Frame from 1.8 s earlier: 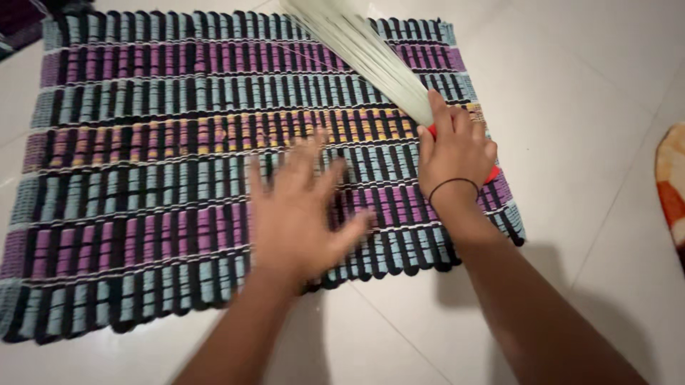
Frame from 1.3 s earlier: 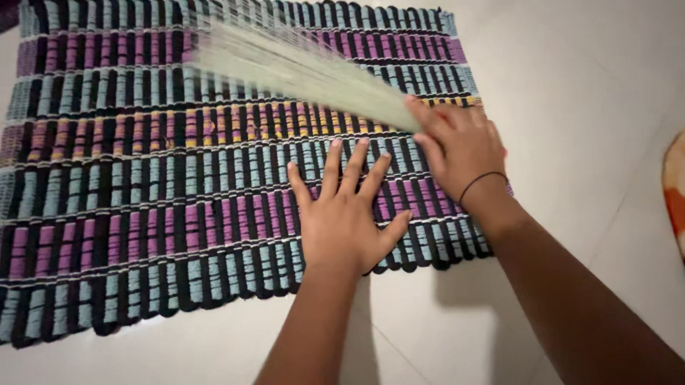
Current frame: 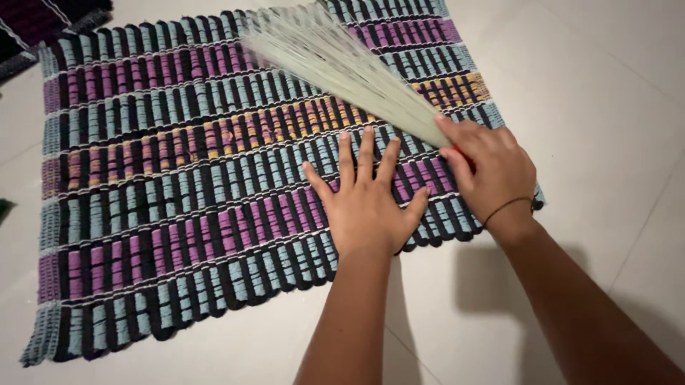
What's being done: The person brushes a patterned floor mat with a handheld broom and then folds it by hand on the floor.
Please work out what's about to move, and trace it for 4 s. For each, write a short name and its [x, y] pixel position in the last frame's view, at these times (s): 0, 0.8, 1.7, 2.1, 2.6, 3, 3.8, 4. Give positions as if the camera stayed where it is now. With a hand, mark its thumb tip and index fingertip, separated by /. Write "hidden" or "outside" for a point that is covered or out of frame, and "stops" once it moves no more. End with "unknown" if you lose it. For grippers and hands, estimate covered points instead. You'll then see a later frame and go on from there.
handheld broom with red handle: [375, 91] [348, 97] [365, 87] [391, 70] [417, 29] [280, 116] [259, 171] [388, 81]
left hand: [424, 189]/[392, 140] [413, 185]/[376, 126] [309, 193]/[287, 139] [307, 184]/[274, 139] [291, 184]/[245, 149] [280, 181]/[230, 147] [216, 240]/[177, 190] [230, 221]/[194, 166]
right hand: [445, 149]/[440, 117] [409, 154]/[404, 121] [443, 142]/[435, 108] [455, 148]/[455, 110] [448, 102]/[452, 64] [385, 145]/[366, 119] [368, 187]/[339, 157] [432, 145]/[430, 102]

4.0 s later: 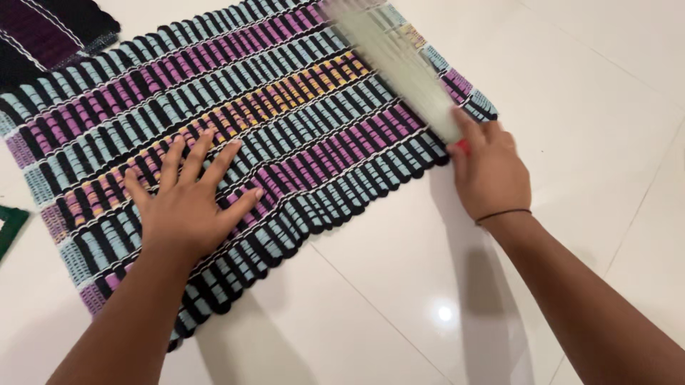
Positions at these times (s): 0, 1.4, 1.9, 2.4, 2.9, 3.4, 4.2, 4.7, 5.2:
handheld broom with red handle: [415, 88] [329, 227] [280, 182] [274, 168] [284, 220] [262, 141] [239, 119] [252, 181] [255, 161]
left hand: [257, 195]/[232, 143] [83, 252]/[83, 210] [42, 259]/[47, 226] [62, 256]/[71, 231] [53, 257]/[67, 231] [60, 265]/[63, 238] [57, 269]/[45, 240] [53, 271]/[40, 243] [48, 268]/[32, 243]
right hand: [448, 151]/[450, 111] [397, 186]/[369, 173] [368, 191]/[320, 168] [369, 192]/[329, 153] [368, 211]/[326, 196] [328, 174]/[302, 136] [316, 141]/[290, 107] [350, 151]/[308, 131] [341, 148]/[301, 136]

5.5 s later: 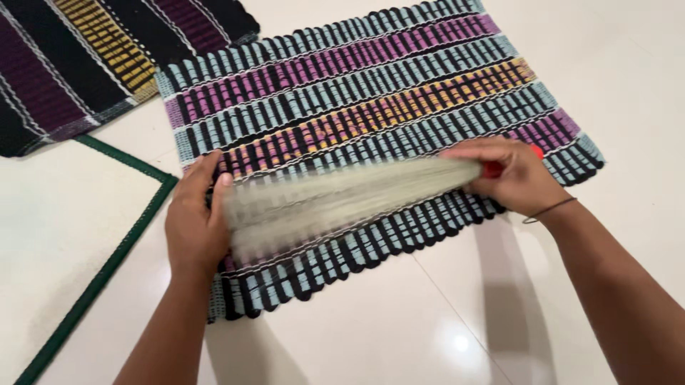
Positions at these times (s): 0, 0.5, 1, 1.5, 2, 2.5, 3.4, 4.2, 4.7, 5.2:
blue, purple and black striped woven mat: [369, 123] [369, 123] [369, 123] [369, 123] [372, 115] [437, 117] [392, 66] [416, 125] [413, 123] [413, 137]
handheld broom with red handle: [380, 187] [351, 152] [380, 139] [393, 274] [437, 332] stops
left hand: [222, 177]/[215, 155] [216, 174]/[205, 149] [217, 179]/[209, 156] [264, 180]/[251, 146] [391, 232]/[390, 181] [379, 118]/[423, 74] [286, 38]/[317, 23] [313, 94]/[327, 82] [316, 98]/[325, 97] [315, 102]/[317, 103]
right hand: [467, 189]/[444, 155] [424, 174]/[401, 140] [445, 172]/[430, 130] [501, 271]/[457, 247] [503, 215]/[475, 175] [556, 124]/[552, 105] [573, 68]/[538, 59] [559, 65]/[539, 64] [567, 103]/[546, 96] [568, 100]/[539, 97]

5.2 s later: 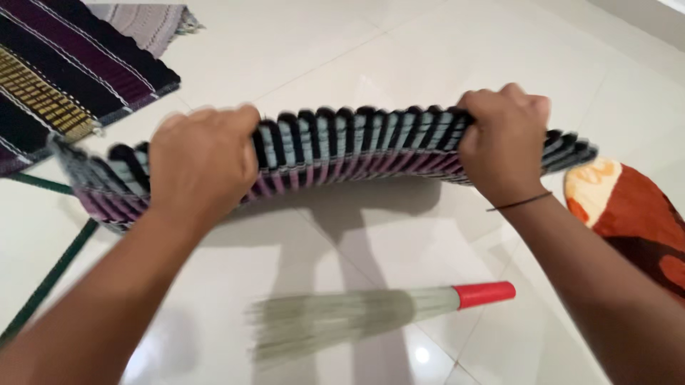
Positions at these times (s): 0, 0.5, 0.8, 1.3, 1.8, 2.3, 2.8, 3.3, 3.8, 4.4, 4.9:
blue, purple and black striped woven mat: [348, 166] [368, 158] [378, 158] [360, 215] [353, 191] [310, 194] [322, 188] [320, 192] [322, 184] [356, 181] [378, 179]
left hand: [251, 137]/[254, 139] [315, 144]/[287, 126] [330, 144]/[297, 122] [322, 111]/[288, 58] [348, 88]/[369, 31] [350, 135]/[352, 83] [346, 211]/[340, 167] [357, 269]/[343, 208] [368, 297]/[357, 220] [391, 274]/[382, 211] [396, 256]/[385, 200]
right hand: [472, 129]/[450, 128] [507, 138]/[487, 133] [524, 135]/[504, 127] [608, 102]/[579, 91] [418, 97]/[419, 56] [359, 140]/[363, 100] [348, 217]/[355, 184] [356, 314]/[342, 245] [388, 290]/[373, 255] [424, 274]/[422, 236] [429, 257]/[435, 230]

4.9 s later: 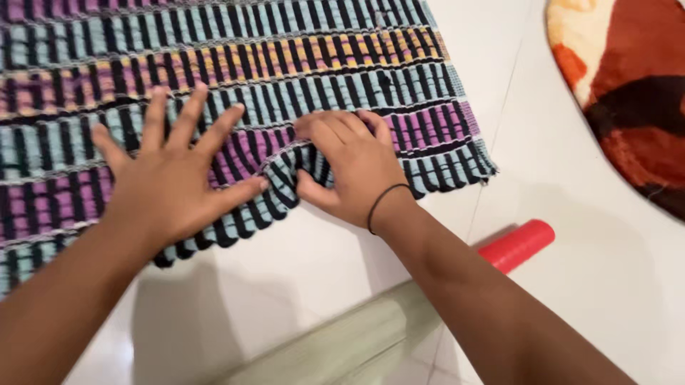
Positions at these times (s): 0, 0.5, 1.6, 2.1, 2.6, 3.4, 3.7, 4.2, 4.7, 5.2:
blue, purple and black striped woven mat: [214, 75] [208, 27] [332, 75] [327, 62] [328, 79] [270, 72] outside [174, 113] [164, 125] [186, 117]
left hand: [264, 185]/[235, 107] [309, 213]/[307, 87] [268, 3]/outside outside outside outside outside outside/[34, 121] [263, 161]/[262, 128] [319, 150]/[344, 124]
right hand: [303, 177]/[303, 138] [357, 144]/[369, 104] [461, 85]/[431, 45] [529, 51]/[506, 12] [514, 68]/[502, 37] outside outside [298, 226]/[280, 208] [330, 193]/[345, 190] [347, 184]/[374, 168]

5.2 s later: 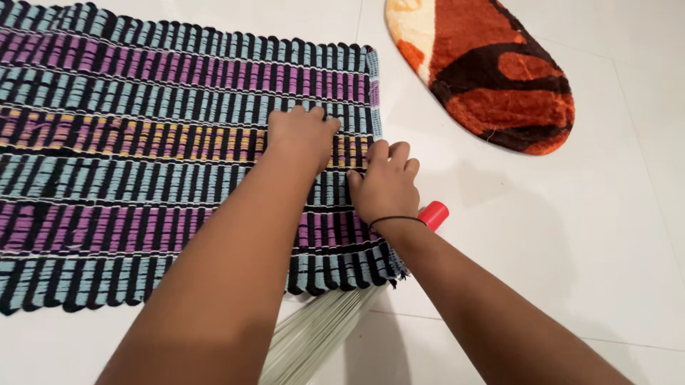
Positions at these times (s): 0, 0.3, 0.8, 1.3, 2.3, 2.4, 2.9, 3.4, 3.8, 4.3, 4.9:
blue, purple and black striped woven mat: [182, 144] [171, 135] [286, 146] [263, 131] [293, 145] [307, 148] [324, 143] [346, 143] [331, 181] [299, 103] [292, 45]
left hand: [317, 151]/[333, 123] [335, 148]/[365, 108] [245, 24]/[265, 16] outside [218, 29]/[241, 18] [218, 23]/[239, 16] [242, 42]/[261, 41] [271, 82]/[231, 27] [334, 109]/[331, 119] outside outside
right hand: [352, 175]/[373, 154] [350, 160]/[369, 145] [381, 41]/[383, 24] outside [434, 27]/[392, 10] [437, 28]/[403, 8] [395, 75]/[383, 38] [378, 49]/[371, 33] [346, 122]/[330, 73] outside outside

